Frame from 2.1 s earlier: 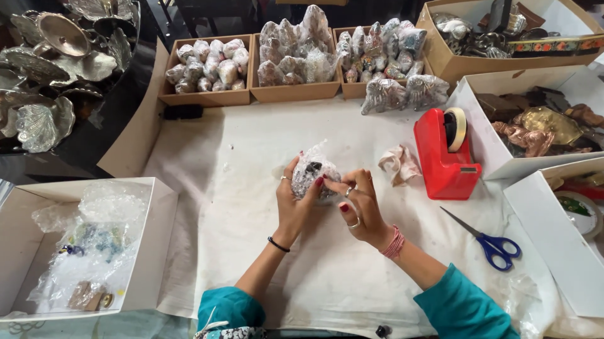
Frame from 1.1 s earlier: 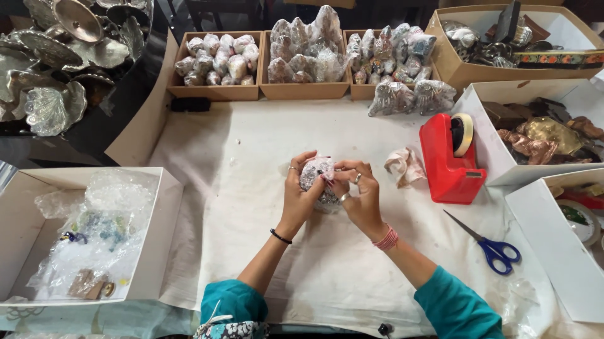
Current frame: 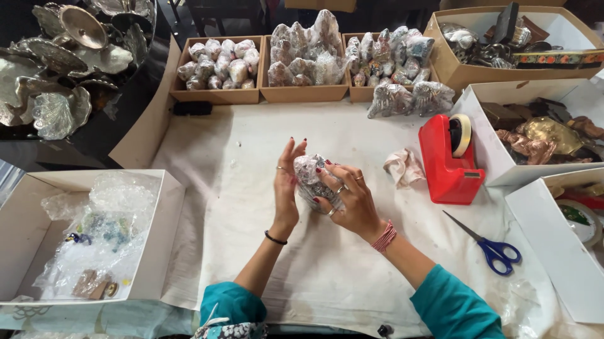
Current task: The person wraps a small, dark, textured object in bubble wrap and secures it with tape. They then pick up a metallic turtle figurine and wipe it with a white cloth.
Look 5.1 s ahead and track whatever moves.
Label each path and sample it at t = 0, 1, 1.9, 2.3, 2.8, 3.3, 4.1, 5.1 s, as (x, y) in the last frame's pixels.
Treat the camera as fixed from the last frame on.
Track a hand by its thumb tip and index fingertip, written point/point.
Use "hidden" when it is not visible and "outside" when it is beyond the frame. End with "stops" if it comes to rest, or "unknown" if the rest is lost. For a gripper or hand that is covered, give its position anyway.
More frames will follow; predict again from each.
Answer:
bubble-wrapped dark textured object: (316, 183) (323, 185) (329, 184) (327, 188) (327, 183) (327, 183) (323, 177) (326, 177)
left hand: (294, 175)/(294, 140) (310, 176)/(323, 155) (322, 187)/(324, 157) (335, 195)/(329, 162) (333, 200)/(323, 163) (336, 198)/(330, 177) (338, 194)/(339, 174) (340, 193)/(340, 174)
right hand: (320, 198)/(320, 172) (326, 187)/(331, 156) (334, 193)/(331, 176) (336, 196)/(332, 176) (342, 179)/(339, 176) (348, 176)/(347, 174) (353, 180)/(355, 172) (446, 159)/(458, 161)

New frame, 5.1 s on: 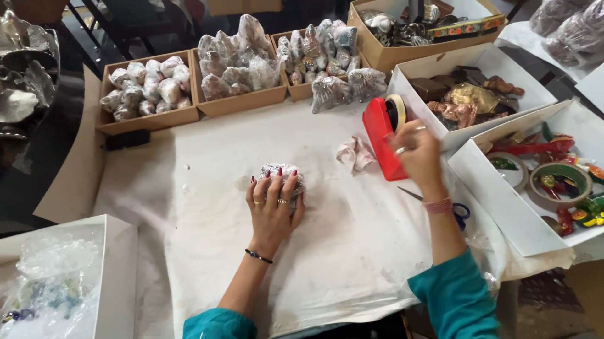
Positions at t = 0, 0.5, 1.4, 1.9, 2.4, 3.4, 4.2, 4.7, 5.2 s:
bubble-wrapped dark textured object: (281, 182) (281, 183) (280, 182) (284, 183) (284, 175) (292, 178) (292, 175) (282, 175) (283, 178)
left hand: (299, 194)/(294, 175) (298, 195)/(293, 176) (297, 194)/(292, 174) (302, 195)/(299, 176) (302, 191)/(301, 172) (308, 195)/(307, 203) (306, 193)/(299, 196) (301, 190)/(290, 191) (299, 192)/(284, 191)
right hand: (388, 139)/(399, 138) (414, 139)/(415, 138) (418, 183)/(415, 186) (314, 171)/(314, 172) (295, 159)/(297, 164) (297, 171)/(308, 171) (304, 171)/(323, 177) (306, 174)/(317, 172) (293, 191)/(275, 167)

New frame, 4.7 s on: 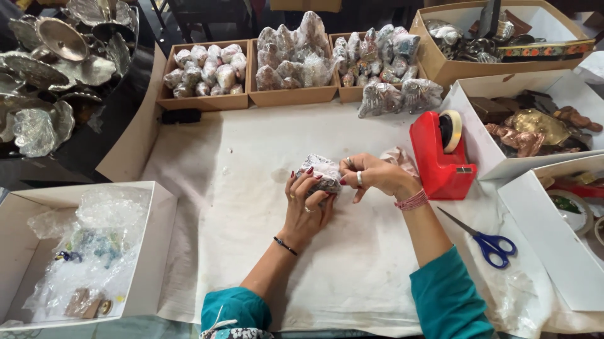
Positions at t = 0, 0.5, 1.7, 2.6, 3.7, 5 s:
bubble-wrapped dark textured object: (318, 175) (319, 178) (336, 169) stops
left hand: (334, 194)/(325, 193) (332, 195)/(318, 192) (342, 196)/(306, 161) (340, 204)/(308, 166) (340, 205)/(308, 171) (343, 205)/(304, 164)
right hand: (342, 179)/(353, 178) (327, 194)/(313, 166) (355, 156)/(351, 149) stops

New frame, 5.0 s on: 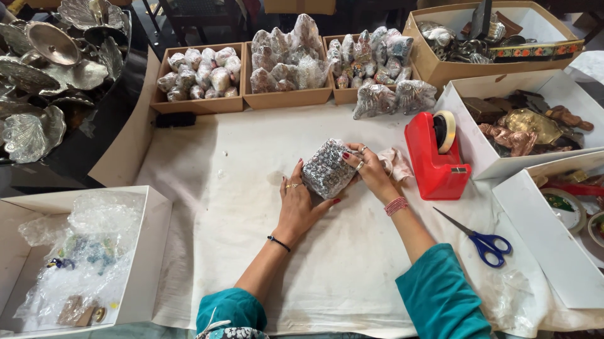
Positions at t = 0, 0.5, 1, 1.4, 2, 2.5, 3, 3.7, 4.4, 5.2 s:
bubble-wrapped dark textured object: (329, 169) (319, 167) (322, 174) (318, 174) (308, 168) (316, 166) (302, 163) (317, 153) (318, 166) (320, 170)
left hand: (336, 203)/(298, 162) (314, 180)/(292, 158) (306, 178)/(297, 158) (313, 179)/(298, 159) (293, 168)/(291, 160) (290, 168)/(293, 160) (298, 170)/(286, 161) (311, 198)/(294, 151) (313, 180)/(302, 156) (322, 184)/(301, 153)
right hand: (347, 155)/(344, 148) (360, 155)/(341, 151) (324, 190)/(337, 156) (328, 180)/(332, 159) (320, 182)/(335, 140) (330, 165)/(332, 145) (321, 173)/(342, 139) (317, 190)/(331, 145) (345, 172)/(329, 151) (355, 151)/(332, 151)

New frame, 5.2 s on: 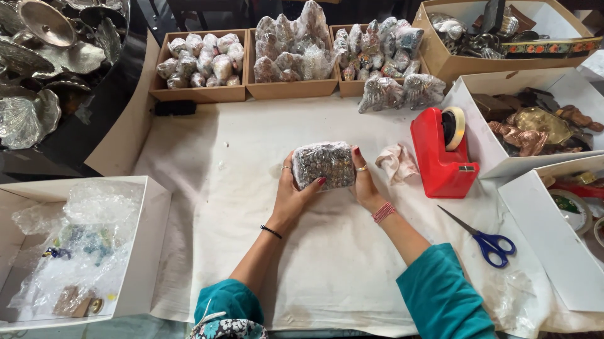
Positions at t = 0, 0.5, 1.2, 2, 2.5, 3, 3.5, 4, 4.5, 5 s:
bubble-wrapped dark textured object: (323, 166) (321, 167) (321, 169) (321, 169) (323, 169) (333, 160) (332, 160) (325, 169) (320, 166) (328, 141)
left hand: (324, 180)/(304, 148) (320, 179)/(302, 150) (324, 182)/(301, 151) (326, 183)/(301, 151) (327, 185)/(303, 150) (332, 192)/(303, 147) (320, 181)/(311, 158) (312, 174)/(306, 157) (318, 176)/(299, 155) (316, 164)/(281, 145)
right hand: (359, 147)/(335, 146) (354, 148)/(333, 149) (356, 148)/(333, 146) (360, 148)/(332, 147) (348, 158)/(349, 146) (360, 146)/(342, 147) (357, 148)/(337, 148) (338, 162)/(340, 147) (327, 174)/(340, 138) (329, 157)/(346, 117)

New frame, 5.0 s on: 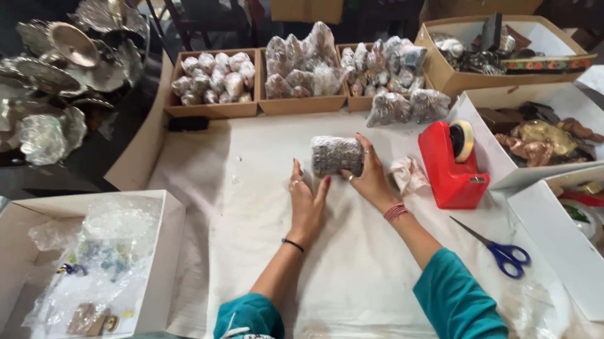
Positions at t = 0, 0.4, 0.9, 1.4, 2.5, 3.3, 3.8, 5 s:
bubble-wrapped dark textured object: (337, 156) (348, 115) stops
metallic turtle figurine: (489, 67) (489, 67) (489, 67) (489, 67) (489, 67) (483, 69) (489, 72) (298, 155)
left hand: (328, 179)/(293, 161) (329, 178)/(300, 159) (331, 182)/(305, 161) (356, 204)/(339, 173) (352, 194)/(363, 201) (339, 212)/(346, 216) (346, 206)/(353, 211) (335, 200)/(343, 206)
right hand: (340, 172)/(356, 133) (350, 130)/(368, 96) (352, 128)/(369, 97) (348, 150)/(359, 130) (514, 137)/(504, 127) (482, 71)/(500, 40) (482, 78)/(503, 53) (313, 166)/(300, 156)

